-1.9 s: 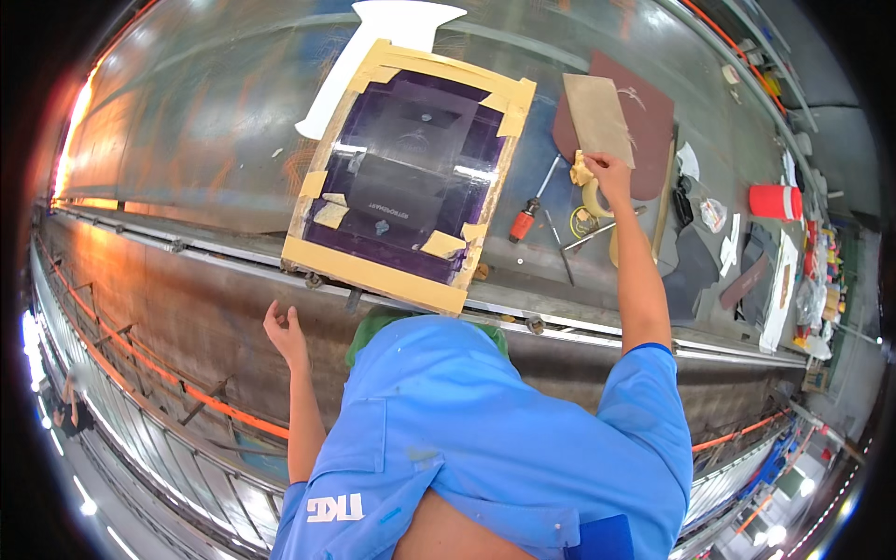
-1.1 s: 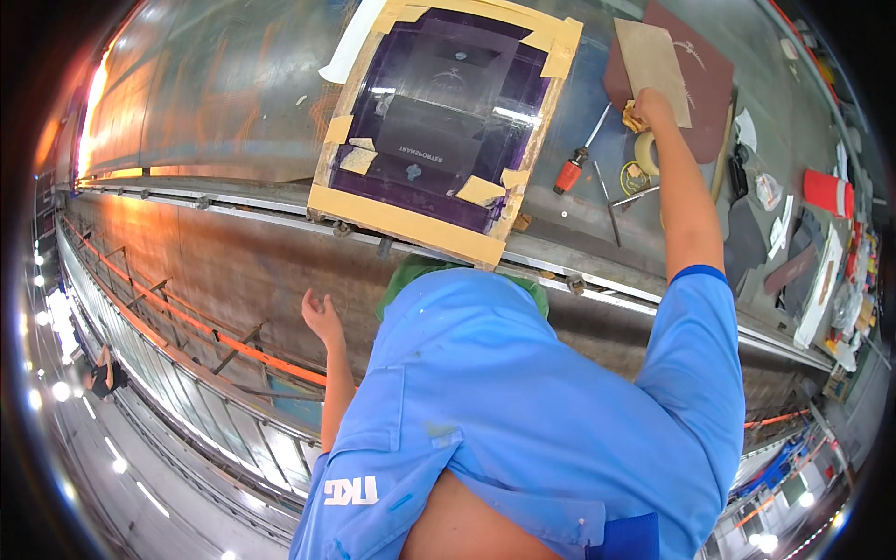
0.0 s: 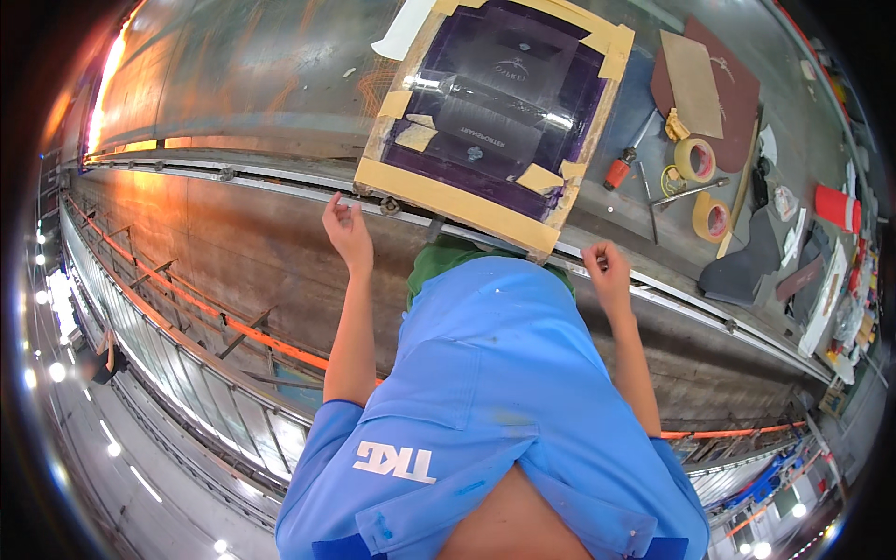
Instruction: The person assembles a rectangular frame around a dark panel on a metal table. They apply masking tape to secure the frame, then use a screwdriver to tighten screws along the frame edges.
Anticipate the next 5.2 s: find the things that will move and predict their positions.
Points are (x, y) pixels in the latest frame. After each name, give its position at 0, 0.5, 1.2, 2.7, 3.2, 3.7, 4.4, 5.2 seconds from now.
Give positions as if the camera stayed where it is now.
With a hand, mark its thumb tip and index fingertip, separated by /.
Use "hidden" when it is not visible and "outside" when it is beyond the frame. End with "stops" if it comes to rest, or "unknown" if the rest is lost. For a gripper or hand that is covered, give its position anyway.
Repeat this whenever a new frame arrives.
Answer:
left hand: (357, 206)/(338, 195) (379, 135)/(373, 126) (403, 144)/(404, 138) (429, 198)/(439, 197) (392, 120)/(394, 118) (394, 112)/(394, 114) (392, 116)/(395, 120) (385, 117)/(394, 117)
right hand: (585, 251)/(591, 255) (559, 311)/(559, 312) (544, 319)/(544, 321) (486, 235)/(486, 233) (556, 301)/(552, 301) (541, 320)/(535, 322) stops

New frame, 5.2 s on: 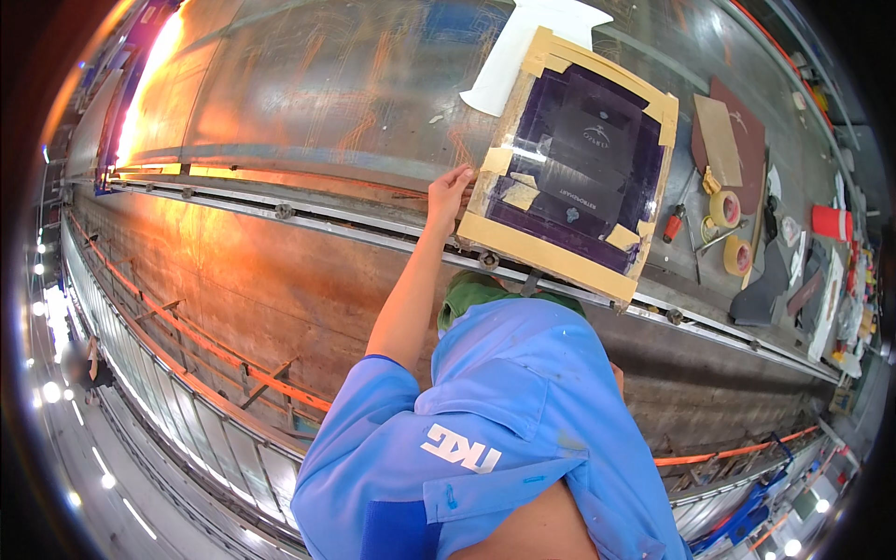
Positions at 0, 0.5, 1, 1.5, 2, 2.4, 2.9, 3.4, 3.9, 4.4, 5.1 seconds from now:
left hand: (468, 170)/(472, 170) (468, 168)/(469, 169) (530, 211)/(530, 210) (566, 275)/(569, 282) (552, 268)/(561, 279) (557, 284)/(558, 291) (546, 274)/(545, 270) (519, 231)/(519, 227) (468, 205)/(471, 203) (464, 204)/(466, 203) (447, 199)/(450, 198)
right hand: (601, 358)/(595, 360) (601, 298)/(598, 290) (551, 234)/(553, 228) (573, 282)/(570, 274) (571, 286)/(571, 273) (560, 302)/(566, 295) (613, 326)/(612, 320) (594, 386)/(598, 394) (612, 382)/(609, 387) (621, 377)/(617, 385) (607, 373)/(603, 374)

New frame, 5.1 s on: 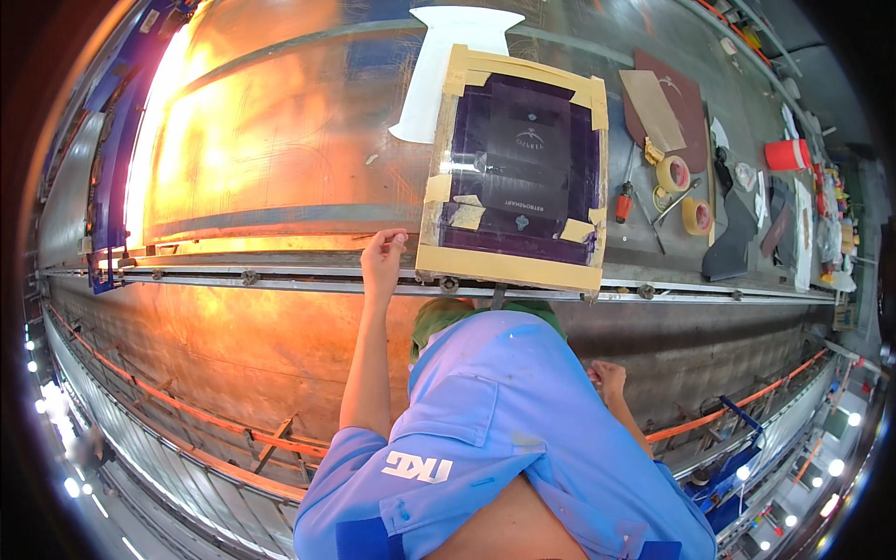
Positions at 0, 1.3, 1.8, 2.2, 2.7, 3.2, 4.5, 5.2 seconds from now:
purple printing screen with taped frame: (521, 168) (521, 168) (521, 168) (521, 168) (521, 168) (521, 168) (521, 167) (544, 142)
left hand: (400, 234)/(403, 232) (392, 233)/(393, 231) (378, 243)/(380, 240) (378, 244)/(379, 240) (379, 243)/(381, 239) (378, 244)/(379, 239) (423, 225)/(413, 218) (424, 195)/(427, 218)
right hand: (596, 361)/(593, 364) (599, 368)/(598, 368) (605, 354)/(604, 357) (598, 347)/(599, 348) (609, 349)/(604, 351) (618, 359)/(618, 355) (588, 265)/(601, 255) (642, 262)/(651, 253)

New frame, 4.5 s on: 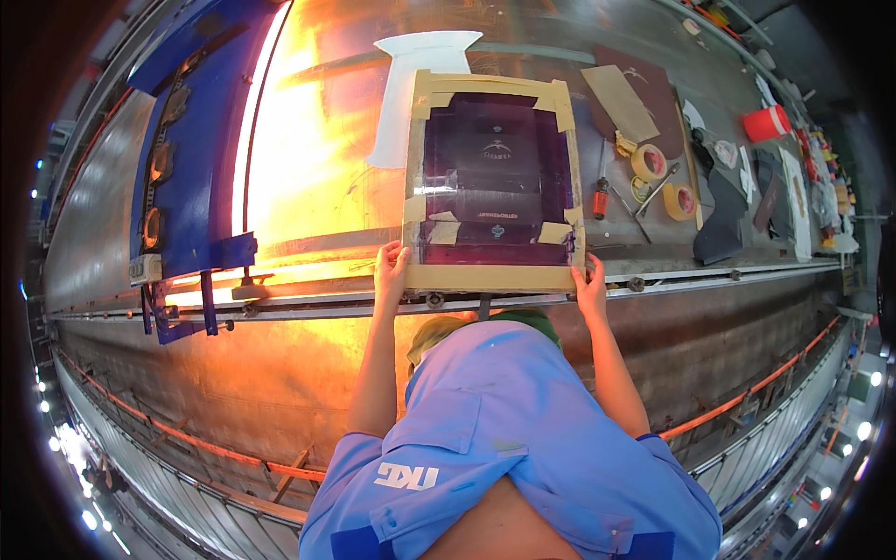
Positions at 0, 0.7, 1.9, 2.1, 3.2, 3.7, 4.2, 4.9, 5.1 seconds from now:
purple printing screen with taped frame: (494, 179) (508, 151) (664, 1) (733, 37) (804, 52) outside (538, 135) (529, 139) (519, 151)
left hand: (407, 247)/(398, 241) (403, 217)/(409, 239) (452, 113)/(503, 124) (554, 186)/(574, 167) (147, 260)/(147, 246) (170, 188)/(230, 80) (327, 207)/(348, 189) (333, 219)/(352, 207) (351, 226)/(367, 216)
right hand: (573, 265)/(587, 254) (620, 252)/(630, 243) (565, 306)/(598, 250) (684, 323)/(675, 248) (823, 354)/(800, 281) (795, 358)/(787, 305) (702, 350)/(668, 330) (693, 294)/(656, 286) (681, 274)/(647, 274)

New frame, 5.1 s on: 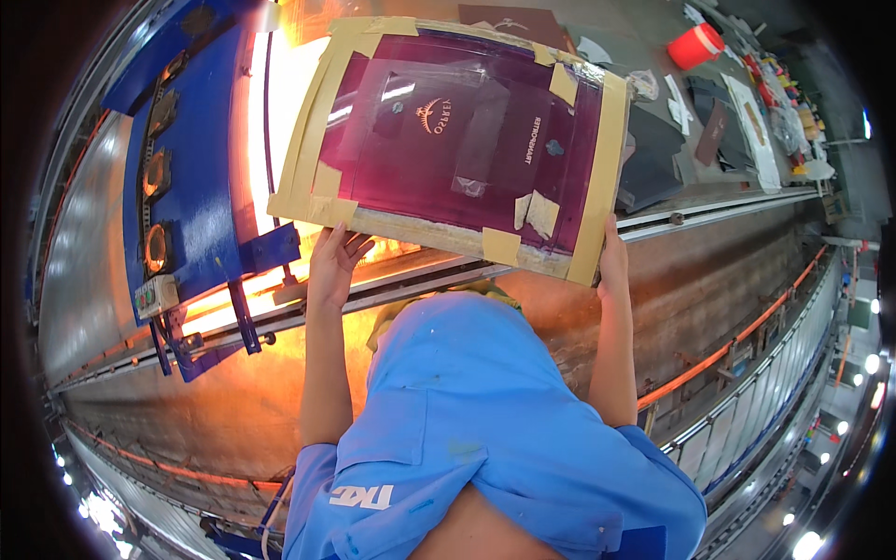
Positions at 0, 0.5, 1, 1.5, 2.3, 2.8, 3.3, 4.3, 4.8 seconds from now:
purple printing screen with taped frame: (459, 140) (458, 173) (444, 181) (438, 180) (439, 179) (439, 179) (433, 173) (493, 182) (492, 189)
roll of yellow masking tape: (606, 149) (606, 149) (606, 149) (606, 149) (626, 172) (574, 270) (561, 258) (583, 245) (524, 273)
left hand: (339, 220)/(349, 212) (382, 257)/(389, 257) (383, 275)/(391, 279) (375, 276)/(377, 291) (437, 289)/(427, 281) (389, 269)/(382, 265) (327, 230)/(319, 240) (387, 231)/(380, 244) (562, 306)/(555, 290)
right hand: (611, 213)/(586, 219) (595, 202)/(576, 214) (572, 192)/(563, 216) (550, 193)/(552, 216) (642, 176)/(656, 158) (613, 231)/(606, 209) (578, 243)/(585, 222) (616, 239)/(625, 224) (577, 284)/(577, 260)

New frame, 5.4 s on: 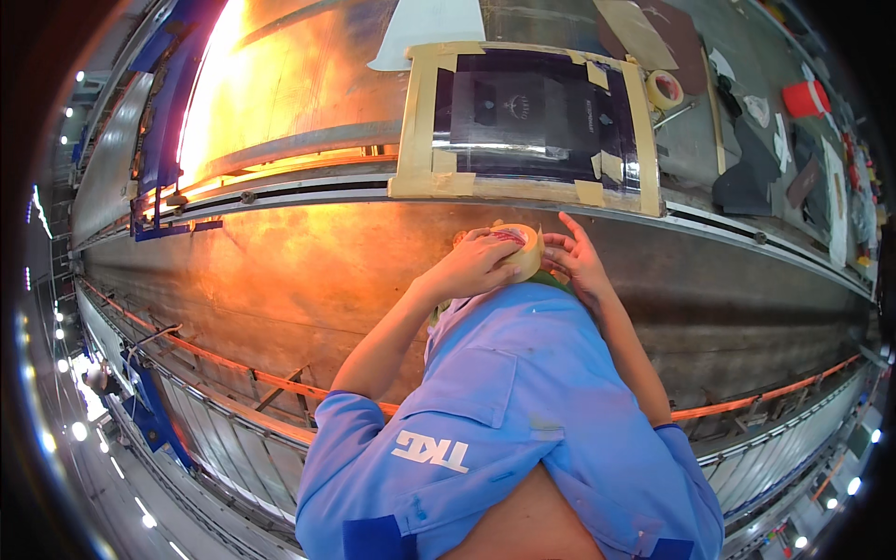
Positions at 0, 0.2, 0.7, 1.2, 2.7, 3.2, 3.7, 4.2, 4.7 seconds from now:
roll of yellow masking tape: (514, 252) (498, 253) (456, 257) (347, 141) (350, 131) stops
torn strip of masking tape: hidden (537, 241) (503, 249) (452, 177) (453, 170) (450, 171) (451, 176) (443, 173) (460, 174)
left hand: (515, 270)/(518, 251) (498, 270)/(503, 250) (466, 261)/(470, 247) (364, 148)/(356, 142) (439, 158)/(417, 143) (451, 173)/(420, 141) (451, 173)/(425, 139) (451, 174)/(418, 144) (456, 163)/(411, 136)
right hand: (549, 249)/(560, 217) (535, 248)/(548, 218) (517, 249)/(524, 218) (459, 187)/(449, 149) (457, 184)/(448, 141) (451, 176)/(441, 153) (454, 206)/(449, 195) (455, 209)/(449, 180) (462, 214)/(452, 194)

